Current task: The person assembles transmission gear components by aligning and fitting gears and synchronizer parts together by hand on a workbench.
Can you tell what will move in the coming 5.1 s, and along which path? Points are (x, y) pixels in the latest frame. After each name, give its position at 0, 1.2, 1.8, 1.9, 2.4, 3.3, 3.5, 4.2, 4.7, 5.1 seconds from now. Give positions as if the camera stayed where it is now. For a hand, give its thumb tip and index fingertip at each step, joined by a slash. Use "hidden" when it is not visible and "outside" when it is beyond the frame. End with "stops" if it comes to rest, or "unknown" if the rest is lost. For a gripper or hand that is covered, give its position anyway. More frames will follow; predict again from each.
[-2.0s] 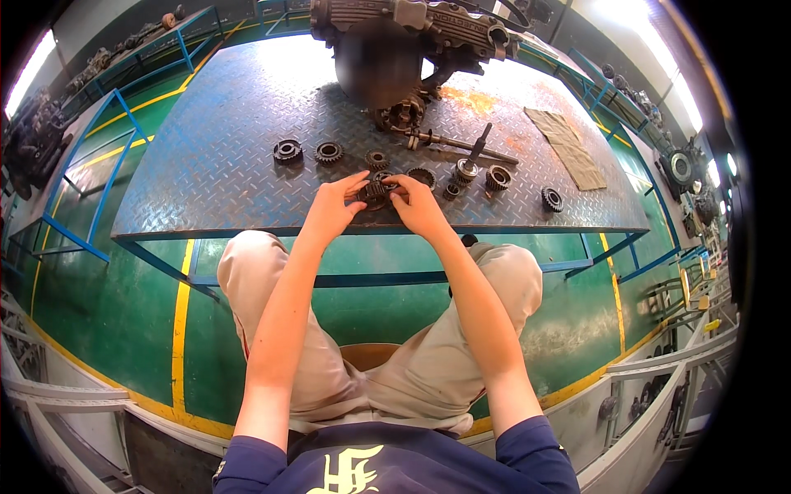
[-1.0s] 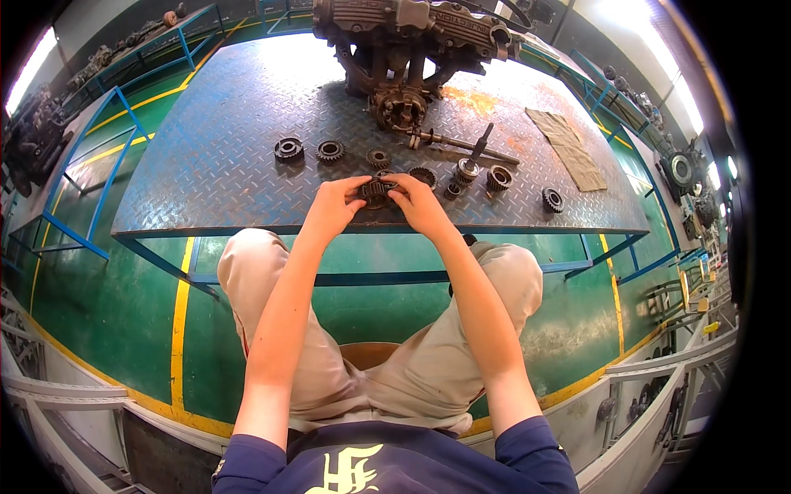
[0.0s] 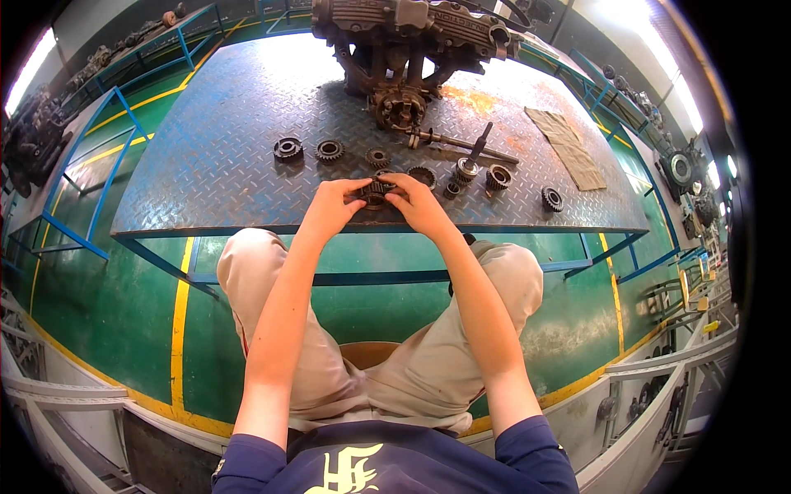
dark metal toothed gear: (376, 189) (374, 191) (374, 191) (373, 191) (373, 191) (370, 191) (367, 190) (354, 191) stops
left hand: (361, 203)/(369, 179) (360, 203)/(363, 173) (360, 202)/(363, 175) (359, 201)/(363, 176) (359, 202)/(362, 180) (356, 203)/(361, 181) (351, 203)/(355, 181) (335, 200)/(339, 178) stops
right hand: (387, 196)/(382, 177) (387, 198)/(383, 178) (387, 197)/(383, 178) (387, 197)/(383, 178) (386, 197)/(382, 178) (386, 195)/(385, 180) (393, 188)/(392, 177) (384, 206)/(385, 197) (365, 212)/(371, 200) (375, 202)/(373, 197)

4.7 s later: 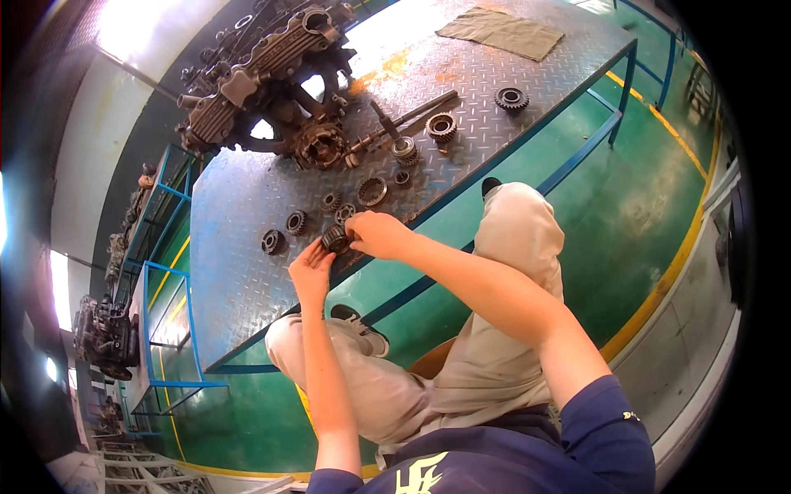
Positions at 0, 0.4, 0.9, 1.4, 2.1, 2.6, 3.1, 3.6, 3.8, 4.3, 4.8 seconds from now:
right hand: (354, 249)/(353, 236) (356, 236)/(352, 234) (354, 235)/(351, 231) (353, 236)/(346, 225) (351, 232)/(346, 225) (354, 233)/(344, 224) stops

